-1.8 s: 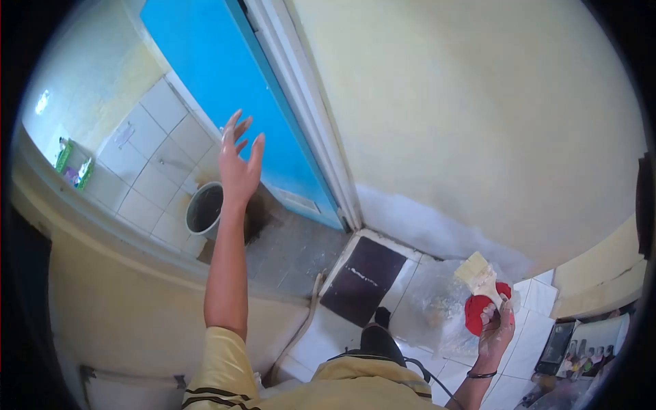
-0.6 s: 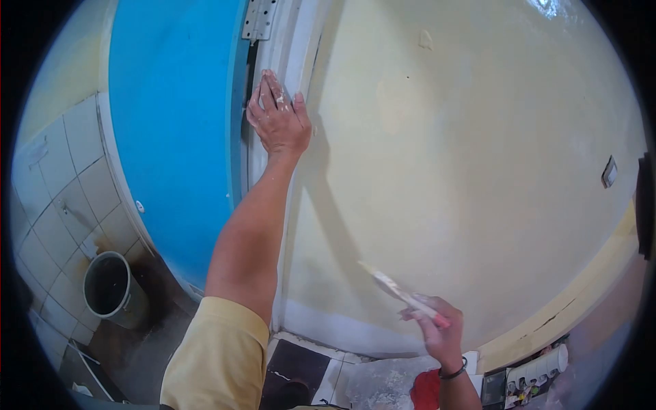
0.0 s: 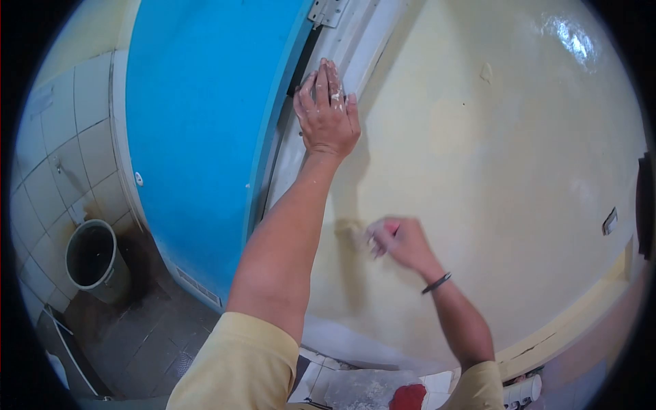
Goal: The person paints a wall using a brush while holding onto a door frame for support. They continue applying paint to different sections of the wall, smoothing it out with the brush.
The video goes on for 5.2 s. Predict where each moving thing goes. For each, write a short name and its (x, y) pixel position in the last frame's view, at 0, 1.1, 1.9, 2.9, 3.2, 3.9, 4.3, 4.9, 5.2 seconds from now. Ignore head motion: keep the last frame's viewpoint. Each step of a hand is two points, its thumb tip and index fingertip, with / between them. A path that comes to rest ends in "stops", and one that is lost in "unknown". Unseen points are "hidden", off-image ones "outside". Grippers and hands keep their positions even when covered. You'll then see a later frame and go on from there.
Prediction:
wide paintbrush with red-tipped handle: (365, 237) (380, 205) (422, 197) (399, 198) (331, 251) (414, 247) (521, 179) (335, 323) (411, 235)
right hand: (375, 227)/(372, 236) (383, 236)/(383, 227) (403, 240)/(407, 218) (394, 212)/(397, 202) (315, 288)/(320, 276) (425, 248)/(418, 243) (513, 192)/(516, 175) (334, 327)/(334, 326) (416, 235)/(412, 235)

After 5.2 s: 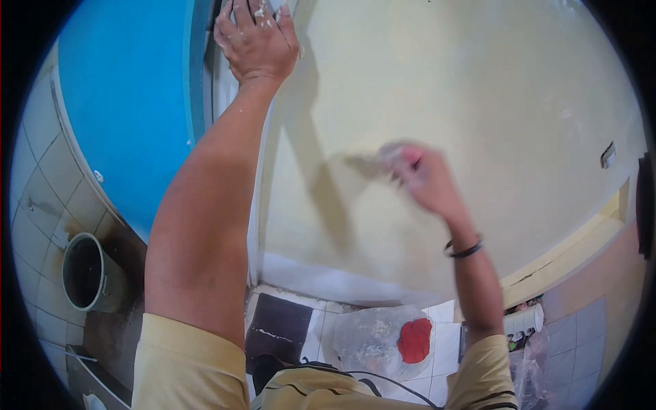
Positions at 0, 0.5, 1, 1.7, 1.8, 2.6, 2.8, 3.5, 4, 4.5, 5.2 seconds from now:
wide paintbrush with red-tipped handle: (385, 161) (453, 24) (334, 230) (503, 88) (429, 161) hidden hidden (356, 289) (494, 194) (491, 186) (502, 150)
right hand: (392, 159)/(388, 160) (443, 54)/(441, 27) (335, 251)/(333, 239) (488, 118)/(488, 97) (408, 209)/(410, 187) (525, 137)/(520, 126) unknown

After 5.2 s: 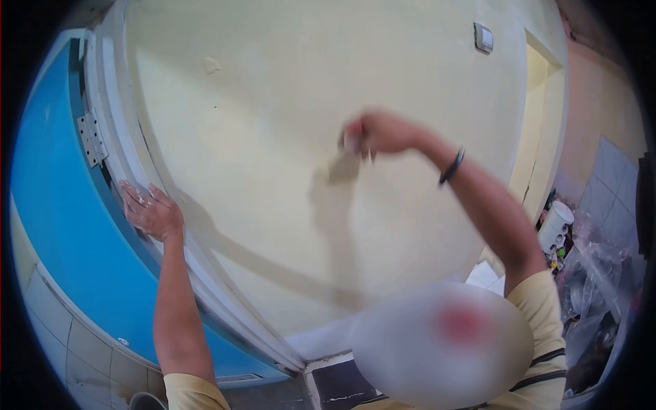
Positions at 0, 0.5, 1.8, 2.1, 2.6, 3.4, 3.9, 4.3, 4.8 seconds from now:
wide paintbrush with red-tipped handle: (350, 152) hidden hidden (349, 50) (369, 230) (385, 62) (370, 271) (258, 60) (248, 98)

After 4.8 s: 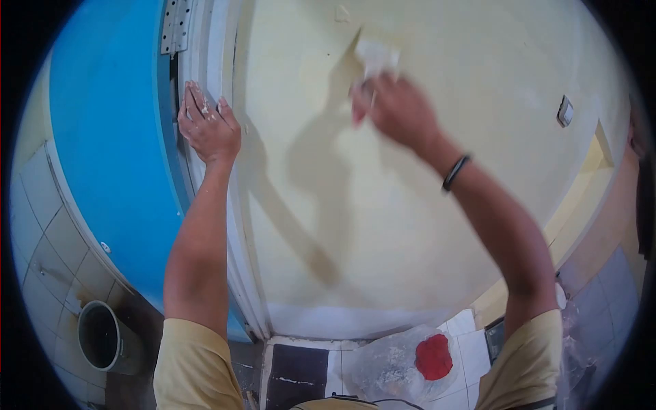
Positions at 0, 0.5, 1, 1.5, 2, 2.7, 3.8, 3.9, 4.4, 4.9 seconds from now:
wide paintbrush with red-tipped handle: (376, 64) (306, 307) (343, 104) (296, 231) (291, 336) (321, 316) (317, 330) (317, 326) (294, 185) (299, 275)
left hand: (221, 100)/(194, 82) (223, 99)/(194, 83) (220, 101)/(194, 83) (221, 97)/(193, 82) (216, 92)/(190, 77) (211, 90)/(184, 80) (222, 100)/(194, 83) stops
right hand: (360, 111)/(361, 97) (310, 315)/(307, 311) (342, 91)/(342, 90) (292, 267)/(281, 256) (295, 336)/(290, 331) (316, 317)/(326, 316) (311, 327)/(308, 329) (311, 322)/(308, 324) (281, 216)/(277, 222) (296, 289)/(294, 295)

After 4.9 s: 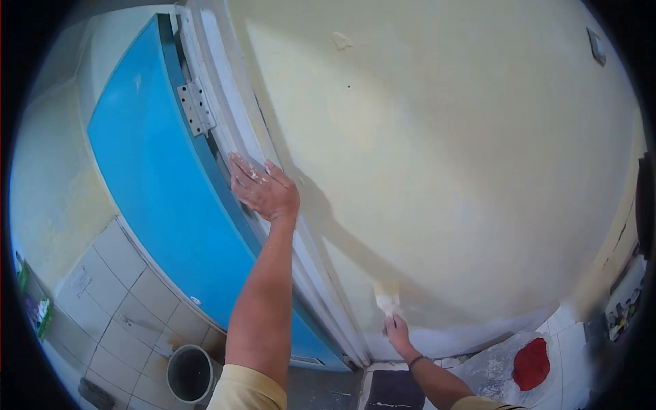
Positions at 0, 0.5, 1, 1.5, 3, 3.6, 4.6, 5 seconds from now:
wide paintbrush with red-tipped handle: (388, 304) (421, 363) (415, 358) (401, 312) (393, 294) (429, 346) (430, 323) (451, 341)
left hand: (267, 163)/(234, 155) (283, 193)/(244, 188) (317, 257)/(282, 264) stops
right hand: (386, 318)/(385, 325) (418, 373)/(417, 379) (412, 360)/(409, 368) (395, 315)/(392, 326) (396, 318)/(395, 320) (426, 347)/(424, 355) (432, 339)/(428, 342) (449, 340)/(447, 344)

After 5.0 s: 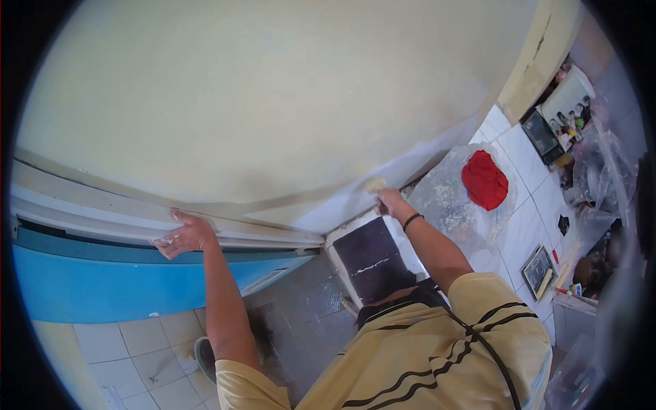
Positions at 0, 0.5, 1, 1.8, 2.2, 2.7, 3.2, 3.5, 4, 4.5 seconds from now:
wide paintbrush with red-tipped handle: (378, 190) (361, 90) (375, 169) outside (376, 79) (428, 205) (366, 231) (201, 183) hidden (225, 223)
right hand: (376, 189)/(375, 194) (375, 120)/(366, 140) (383, 184)/(382, 193) (466, 17)/(454, 27) (392, 117)/(387, 123) (432, 194)/(436, 197) (357, 211)/(368, 207) (194, 173)/(207, 165) unknown

